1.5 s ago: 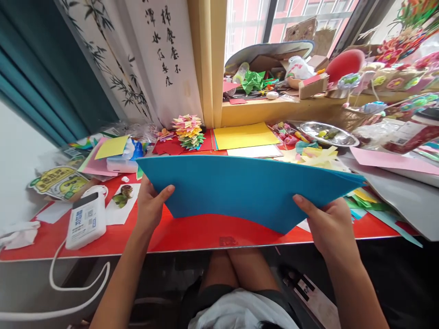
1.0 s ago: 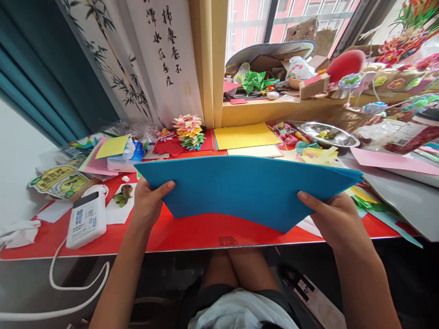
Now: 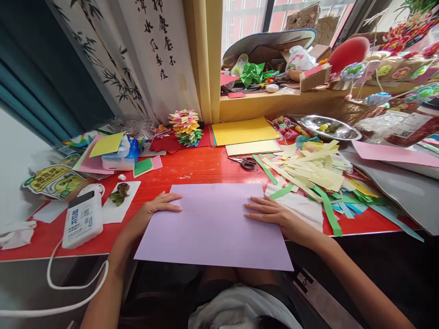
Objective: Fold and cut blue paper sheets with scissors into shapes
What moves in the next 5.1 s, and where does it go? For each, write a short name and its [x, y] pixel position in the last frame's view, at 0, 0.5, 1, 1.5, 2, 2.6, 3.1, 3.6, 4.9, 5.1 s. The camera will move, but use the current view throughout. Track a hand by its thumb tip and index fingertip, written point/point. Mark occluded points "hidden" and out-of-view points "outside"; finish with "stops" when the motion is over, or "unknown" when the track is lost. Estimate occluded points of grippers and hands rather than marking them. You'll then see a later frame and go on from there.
stack of blue and purple paper sheets: [214, 224] [206, 217] stops
left hand: [175, 218]/[181, 209] [232, 259]/[242, 241] [255, 245]/[258, 227] [260, 243]/[261, 225] [258, 242]/[260, 226] [256, 242]/[260, 231] [250, 241]/[257, 242] [253, 239]/[256, 241] [257, 246]/[258, 243] [263, 251]/[262, 242]
right hand: [263, 228]/[244, 215] [250, 219]/[237, 217] [269, 219]/[268, 198] [265, 219]/[262, 199] [265, 219]/[262, 198] [260, 220]/[260, 198] [256, 222]/[256, 199] [254, 224]/[250, 203] [256, 224]/[247, 207] [271, 223]/[250, 207]

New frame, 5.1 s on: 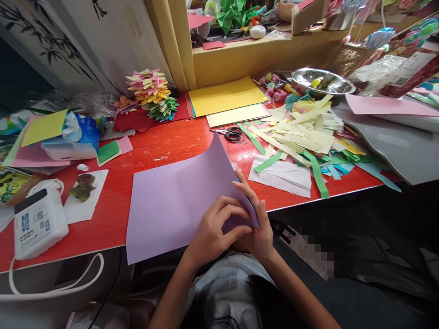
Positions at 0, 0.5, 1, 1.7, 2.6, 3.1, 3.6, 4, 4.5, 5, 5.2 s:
stack of blue and purple paper sheets: [184, 201] [185, 201] [184, 201] [183, 201] [205, 217] [187, 219] [195, 186] [210, 205] [190, 195] [192, 187] [184, 214]
blue paper sheet: hidden hidden hidden hidden hidden hidden hidden hidden [190, 195] [192, 187] [191, 187]
left hand: [250, 229]/[249, 220] [255, 227]/[247, 220] [251, 222]/[244, 219] [215, 226]/[228, 213] unknown

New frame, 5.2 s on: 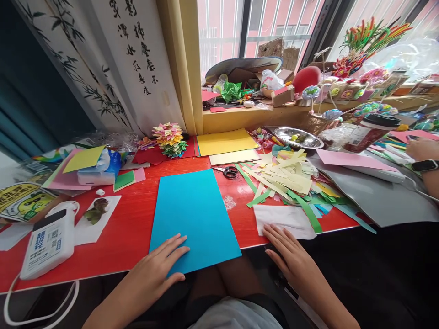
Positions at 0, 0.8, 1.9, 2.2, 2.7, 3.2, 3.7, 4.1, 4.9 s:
blue paper sheet: [192, 216] [190, 216] [195, 214] [197, 210] [196, 217] [199, 213] stops
left hand: [182, 274]/[192, 249] [181, 266]/[191, 251] [192, 192]/[189, 198] [203, 187]/[199, 189] [207, 187]/[200, 190] [206, 186]/[200, 189] [207, 186]/[202, 188] [207, 186]/[204, 187] [207, 189]/[211, 187]
right hand: [267, 253]/[261, 230] [220, 263]/[209, 253] [229, 254]/[221, 233] [230, 250]/[223, 235] unknown

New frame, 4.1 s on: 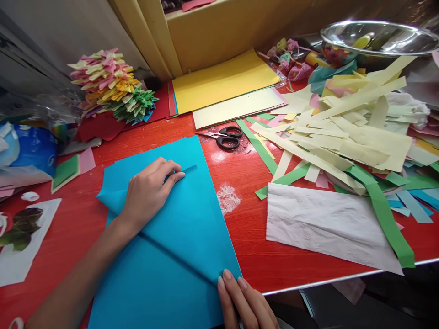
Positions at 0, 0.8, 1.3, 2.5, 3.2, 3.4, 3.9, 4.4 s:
blue paper sheet: [178, 219] [180, 218] [166, 202] [154, 213] [164, 218] [169, 210] [148, 231] [121, 293]
left hand: [184, 174]/[181, 173] [184, 178]/[193, 172] [213, 235]/[228, 211] [214, 313]/[226, 260] [109, 208]/[104, 183] [95, 222]/[96, 194] [133, 270]/[152, 253] [27, 328]/[77, 282]
right hand: [224, 307]/[211, 285] [224, 313]/[210, 282] [230, 314]/[212, 283] outside/[215, 291] outside/[224, 320] outside [224, 149]/[223, 146] [211, 147]/[222, 147]

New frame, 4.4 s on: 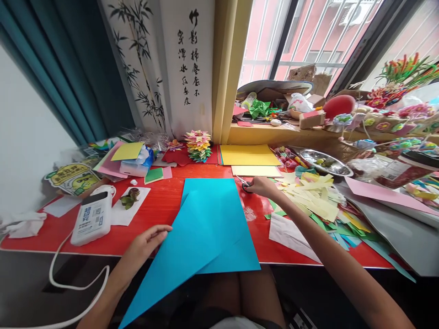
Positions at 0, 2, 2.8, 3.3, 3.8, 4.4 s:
blue paper sheet: [198, 238] hidden [185, 247] [187, 251] [199, 235] [213, 215]
black-handled scissors: [245, 185] [268, 319] [262, 324] [257, 328] outside [259, 299]
right hand: [246, 185]/[250, 187] [254, 327]/[244, 324] unknown

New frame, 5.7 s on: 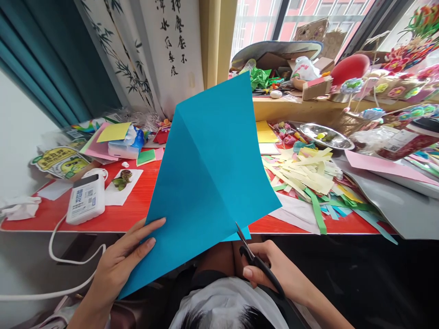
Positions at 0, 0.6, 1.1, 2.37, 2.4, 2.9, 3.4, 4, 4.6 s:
blue paper sheet: [206, 178] [205, 177] [205, 178] [210, 192] [210, 192] [213, 195] [214, 199] [213, 202] [216, 206]
left hand: [155, 236]/[159, 221] [155, 237]/[158, 224] [154, 239]/[156, 223] [159, 241]/[161, 226] [160, 242]/[162, 226] [162, 243]/[165, 227] [164, 246]/[167, 231] [164, 246]/[168, 230] [166, 249]/[169, 233]
right hand: [237, 275]/[253, 278] [236, 273]/[256, 283] [233, 268]/[253, 282] [229, 264]/[253, 282] stops

